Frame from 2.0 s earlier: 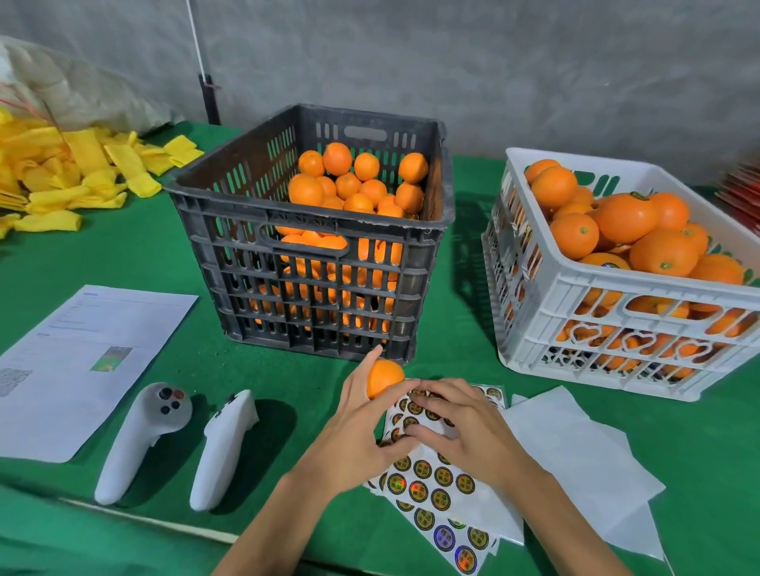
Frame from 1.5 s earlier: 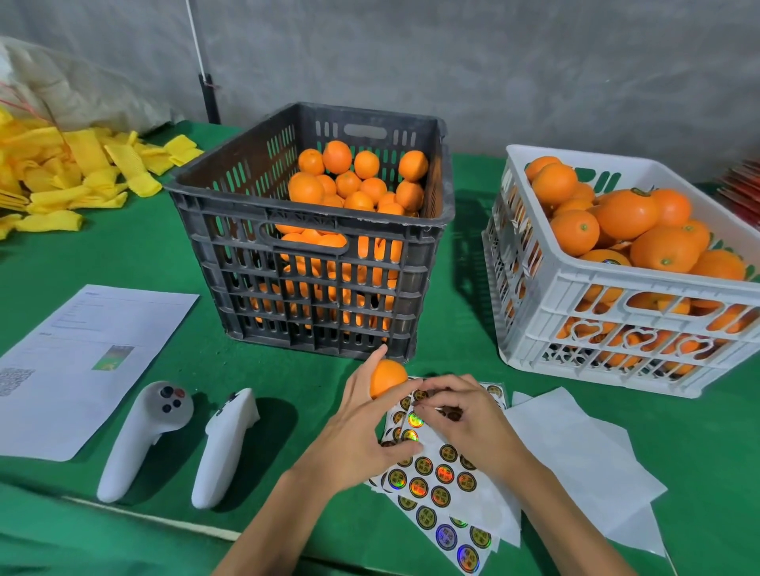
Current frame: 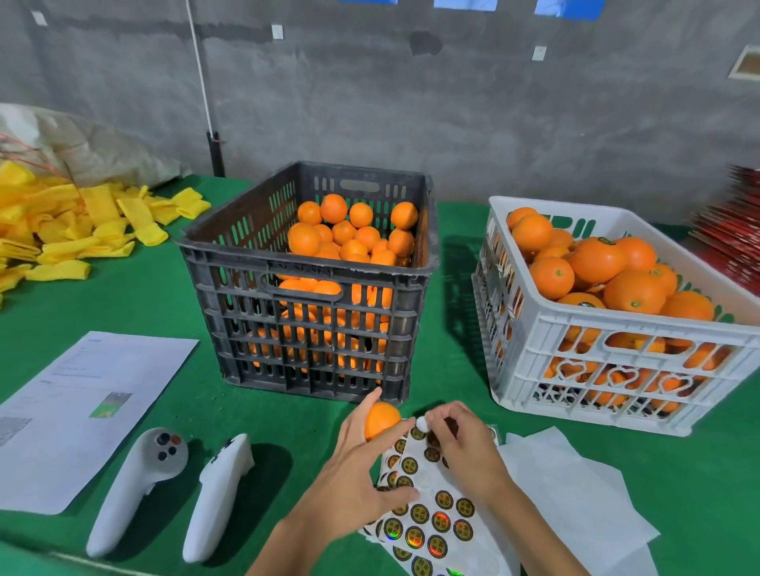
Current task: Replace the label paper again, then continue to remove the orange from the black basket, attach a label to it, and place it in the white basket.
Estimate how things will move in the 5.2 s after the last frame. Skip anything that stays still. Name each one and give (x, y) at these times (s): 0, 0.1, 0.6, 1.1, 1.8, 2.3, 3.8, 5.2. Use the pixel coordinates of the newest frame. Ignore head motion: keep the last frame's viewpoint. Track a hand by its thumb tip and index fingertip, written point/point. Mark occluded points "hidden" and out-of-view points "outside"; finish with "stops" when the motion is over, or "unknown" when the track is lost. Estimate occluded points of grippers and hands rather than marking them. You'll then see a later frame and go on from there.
orange: (381, 420) (382, 415) (476, 310) hidden hidden (559, 233) stops
orange: (334, 209) (334, 209) (334, 209) (334, 209) (339, 206) (362, 179) (392, 422) (492, 251)
round label sticker: (423, 424) (431, 403) hidden hidden hidden (554, 231) stops
left hand: (422, 494)/(416, 419) (430, 490)/(417, 412) (532, 320)/(541, 267) (557, 169)/(534, 145) (343, 221)/(337, 188) (367, 190)/(368, 157) (414, 439)/(388, 395) (548, 269)/(512, 198)
right hand: (430, 412)/(426, 426) (441, 394)/(436, 405) (545, 297)/(531, 263) (595, 191)/(617, 157) (375, 188)/(388, 166) (379, 170)/(386, 148) (414, 431)/(418, 422) (514, 253)/(525, 215)

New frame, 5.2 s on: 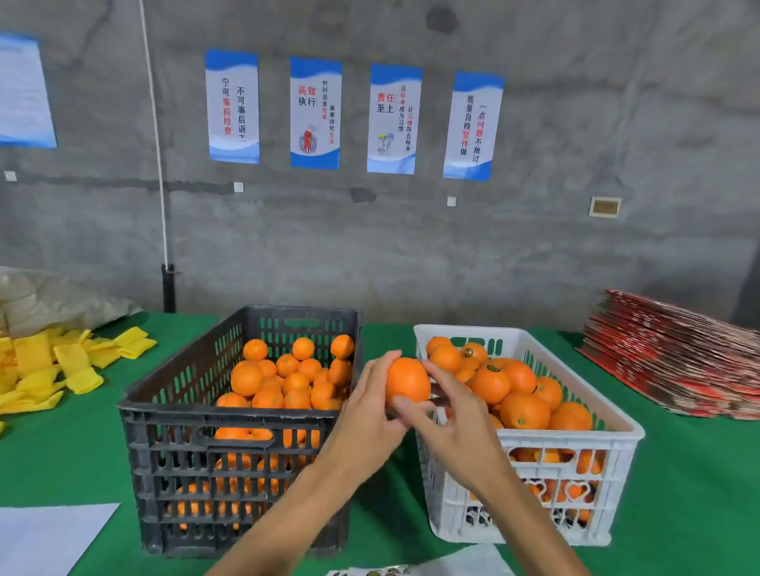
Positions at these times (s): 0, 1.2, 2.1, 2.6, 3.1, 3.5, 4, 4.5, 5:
orange: (406, 381) (476, 347) (476, 347) (476, 347) (476, 347) (476, 347) (476, 347) hidden hidden
orange: hidden hidden (350, 504) (351, 542) outside outside (374, 490) (476, 338) (475, 345)
right hand: (402, 396)/(413, 360) (332, 327)/(334, 309) (352, 515)/(351, 481) outside/(369, 553) outside outside (389, 498)/(380, 465) (470, 333)/(488, 308) (341, 316)/(350, 295)

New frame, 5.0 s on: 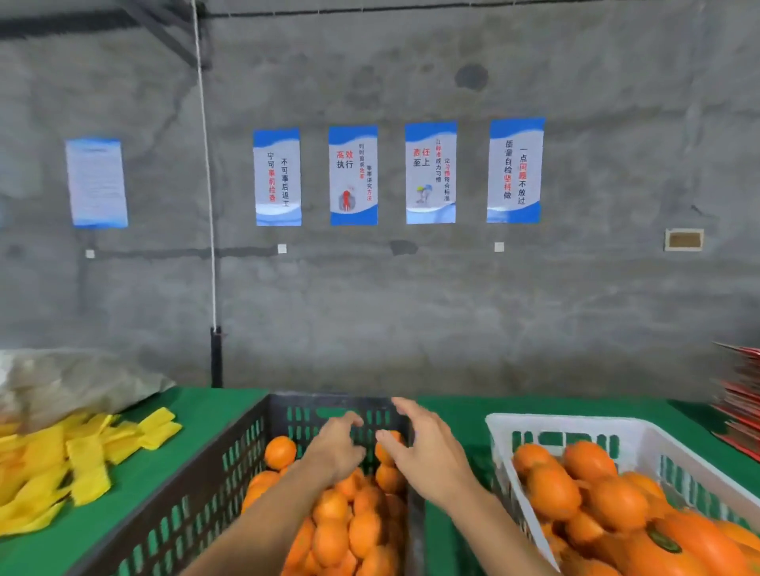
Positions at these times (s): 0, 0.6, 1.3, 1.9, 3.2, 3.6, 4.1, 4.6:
orange: (387, 448) (395, 501) outside outside outside (611, 426) (584, 466) (584, 466)
orange: (257, 504) (257, 504) (257, 504) (257, 504) (257, 504) (257, 504) (257, 504) (287, 541)
left hand: (360, 450)/(360, 423) (390, 429)/(390, 410) outside outside outside (623, 433)/(591, 421) (362, 435)/(369, 410) (292, 503)/(274, 467)
right hand: (379, 428)/(392, 391) (396, 430)/(386, 394) outside outside outside (638, 448)/(648, 394) (391, 430)/(400, 395) (316, 449)/(318, 416)

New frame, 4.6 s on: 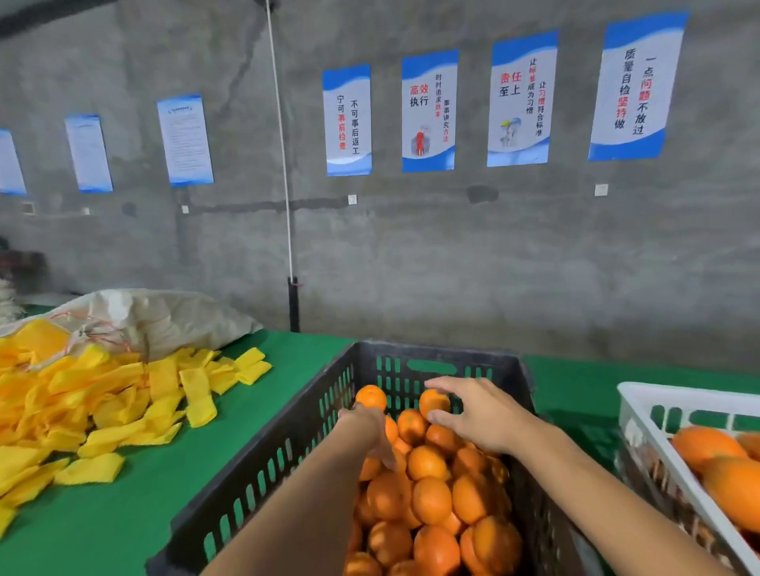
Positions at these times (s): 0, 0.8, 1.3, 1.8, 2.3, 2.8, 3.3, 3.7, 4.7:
orange: (413, 507) outside outside outside outside outside outside outside outside
left hand: (395, 461)/(372, 420) outside outside outside outside outside (611, 405)/(623, 419) (449, 420)/(445, 409) (509, 434)/(512, 371)

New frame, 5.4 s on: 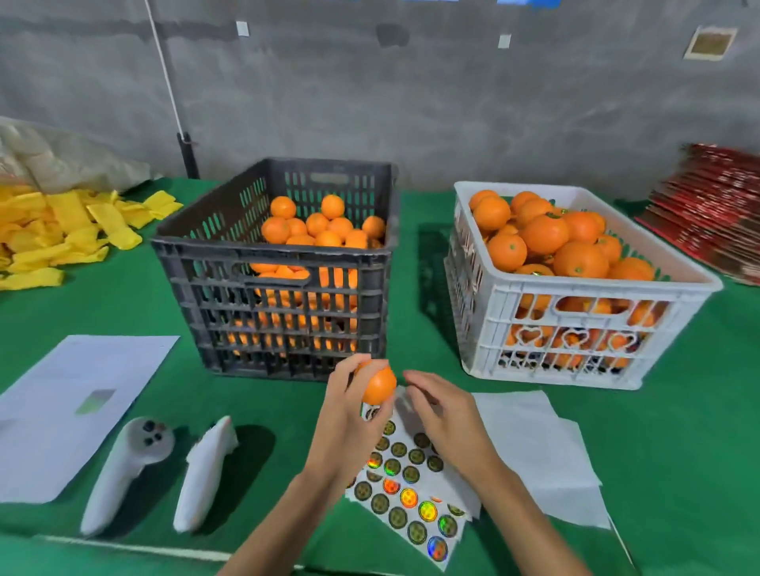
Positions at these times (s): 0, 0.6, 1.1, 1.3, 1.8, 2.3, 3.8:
orange: (376, 384) (381, 405) (395, 367) (406, 330) (524, 182) (526, 202) (526, 202)
sheet of round holographic labels: (425, 457) (431, 454) (428, 426) stops
left hand: (393, 397)/(387, 365) (404, 424)/(406, 411) (409, 375)/(398, 327) (419, 341)/(403, 290) (511, 189)/(518, 137) (425, 165)/(420, 132) (410, 219)/(395, 159)
right hand: (411, 389)/(402, 372) (411, 398)/(415, 396) (408, 346)/(399, 345) (426, 317)/(412, 306) (524, 174)/(550, 145) (452, 161)/(456, 146) (401, 193)/(400, 159)

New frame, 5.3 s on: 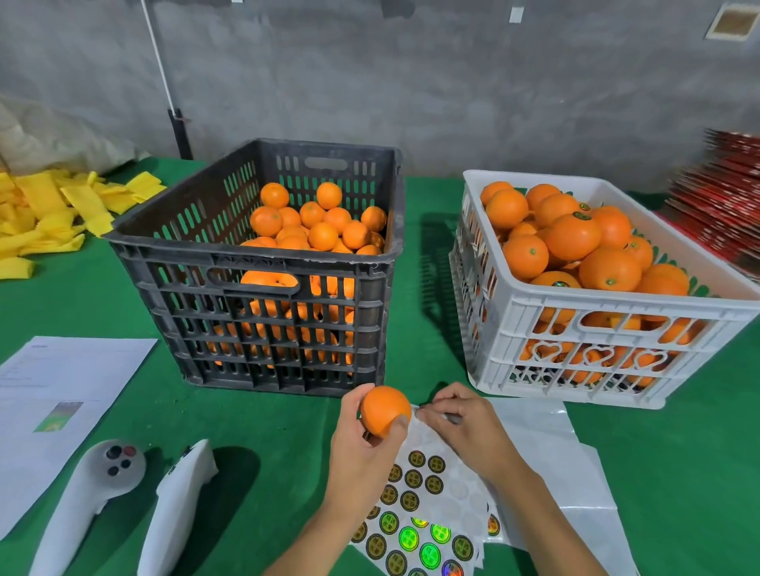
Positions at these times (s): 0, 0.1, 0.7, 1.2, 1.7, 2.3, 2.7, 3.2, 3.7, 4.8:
orange: (385, 411) (385, 411) (431, 311) (577, 180) (542, 197) stops
orange: hidden hidden hidden hidden hidden hidden (355, 131) (424, 309) (366, 404) (369, 408)
sheet of round holographic labels: (436, 481) (435, 480) (441, 461) (441, 461) (441, 461) (441, 461) (441, 461) (441, 461) (431, 471) (411, 475)
left hand: (406, 419)/(377, 385) (406, 419)/(377, 384) (456, 313)/(424, 278) (580, 144)/(554, 136) (368, 192)/(371, 186) (297, 254)/(298, 226) (363, 159)/(360, 107) (428, 341)/(416, 278) (385, 424)/(383, 380) (385, 432)/(377, 379)
right hand: (419, 414)/(418, 412) (422, 409)/(422, 417) (473, 318)/(460, 293) (583, 186)/(622, 139) (430, 157)/(435, 136) (329, 196)/(334, 190) (358, 131)/(373, 105) (407, 324)/(428, 267) (405, 470)/(396, 435) (381, 457)/(379, 455)

